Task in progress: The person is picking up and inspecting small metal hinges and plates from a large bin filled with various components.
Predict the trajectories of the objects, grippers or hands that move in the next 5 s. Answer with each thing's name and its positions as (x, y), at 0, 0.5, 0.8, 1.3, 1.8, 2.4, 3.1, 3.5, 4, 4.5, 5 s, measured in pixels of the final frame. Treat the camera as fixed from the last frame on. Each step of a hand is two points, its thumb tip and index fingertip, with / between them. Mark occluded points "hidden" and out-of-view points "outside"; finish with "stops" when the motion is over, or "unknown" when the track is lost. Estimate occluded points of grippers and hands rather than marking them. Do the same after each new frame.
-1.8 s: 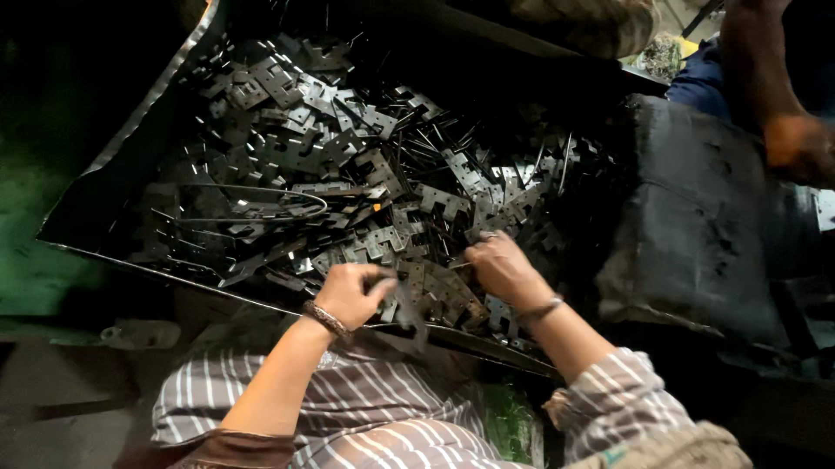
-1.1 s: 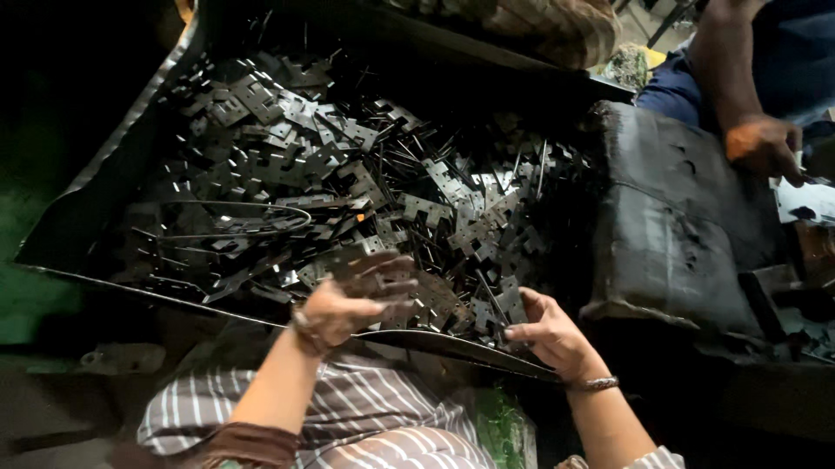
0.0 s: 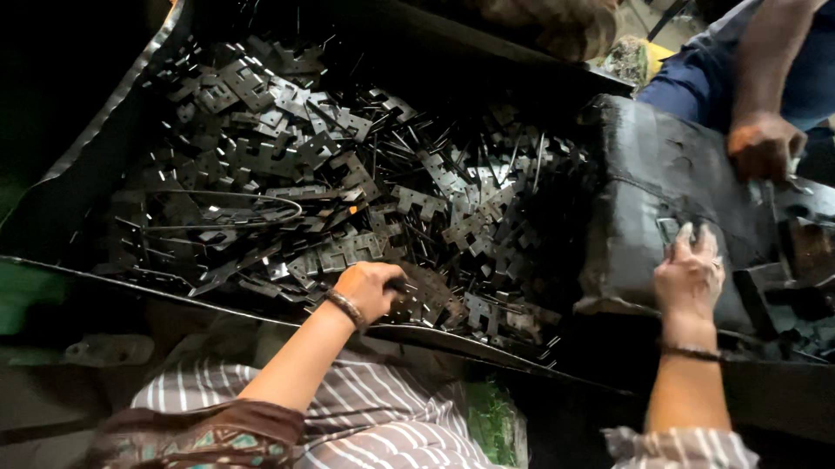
notched steel hinge plate: (397, 284) (358, 224) (501, 315) (508, 293) (503, 289) (737, 229) (700, 250) stops
notched steel hinge plate: hidden hidden hidden hidden hidden hidden (376, 273) (383, 227) (520, 312) (523, 306) (455, 305)
notched steel hinge plate: hidden hidden hidden hidden hidden hidden hidden (415, 203) (419, 210) (400, 202) (449, 292)
left hand: (398, 294)/(397, 274) (365, 254)/(363, 219) (416, 260)/(425, 237) (408, 252)/(417, 253) (418, 247)/(437, 245) (410, 306)/(394, 284) (394, 291)/(383, 275) (397, 227)/(393, 222) (411, 240)/(412, 239) (408, 205)/(410, 203) (444, 261)/(467, 271)
right hand: (672, 245)/(690, 225) (473, 339)/(478, 301) (497, 326)/(495, 303) (539, 296)/(533, 298) (511, 298)/(517, 270) (721, 256)/(746, 230) (508, 333)/(512, 308) (518, 336)/(520, 313) (540, 300)/(532, 284) (533, 287)/(509, 265) (468, 315)/(465, 273)

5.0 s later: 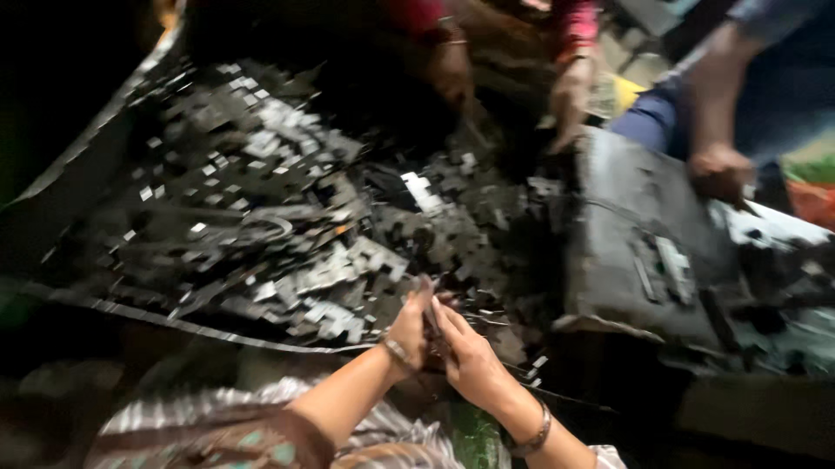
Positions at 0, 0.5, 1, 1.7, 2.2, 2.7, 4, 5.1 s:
notched steel hinge plate: (434, 326) (629, 262) (606, 256) (606, 256) (606, 256) hidden hidden hidden
notched steel hinge plate: hidden (363, 267) (348, 256) (501, 320) (510, 309) (465, 310) (604, 254) hidden
notched steel hinge plate: hidden hidden hidden (421, 282) (370, 235) (384, 301) hidden hidden
notched steel hinge plate: hidden hidden hidden hidden hidden hidden (310, 232) (518, 291)
left hand: (421, 282)/(444, 291) (388, 335)/(390, 301) (347, 276)/(350, 260) (414, 286)/(415, 283) (380, 241)/(383, 240) (377, 277)/(399, 271) (320, 239)/(322, 223) (395, 265)/(402, 258)
right hand: (447, 335)/(445, 293) (616, 273)/(623, 237) (490, 349)/(494, 320) (507, 332)/(516, 311) (504, 312)/(501, 299) (468, 318)/(456, 296) (516, 294)/(516, 283) (516, 306)/(516, 270)

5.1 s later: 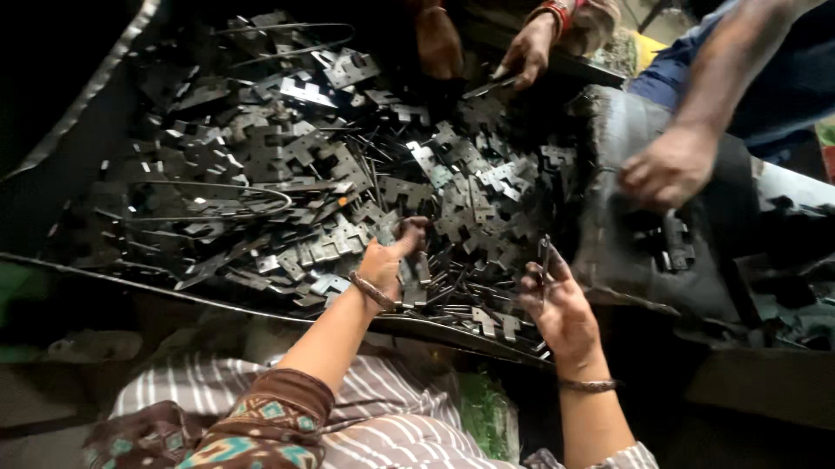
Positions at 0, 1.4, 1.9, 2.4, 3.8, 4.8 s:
notched steel hinge plate: (545, 267) (634, 244) (634, 244) (634, 244) hidden hidden
notched steel hinge plate: hidden (436, 250) (508, 318) (507, 290) (692, 250) (692, 250)
notched steel hinge plate: hidden hidden (433, 266) (394, 246) hidden hidden
left hand: (419, 236)/(425, 229) (451, 253)/(434, 249) (429, 266)/(425, 259) (405, 224)/(419, 225) (406, 276)/(419, 243) (374, 267)/(369, 267)
right hand: (541, 283)/(542, 246) (484, 340)/(489, 305) (499, 332)/(498, 307) (509, 294)/(511, 264) (492, 300)/(481, 278) (522, 306)/(522, 292)

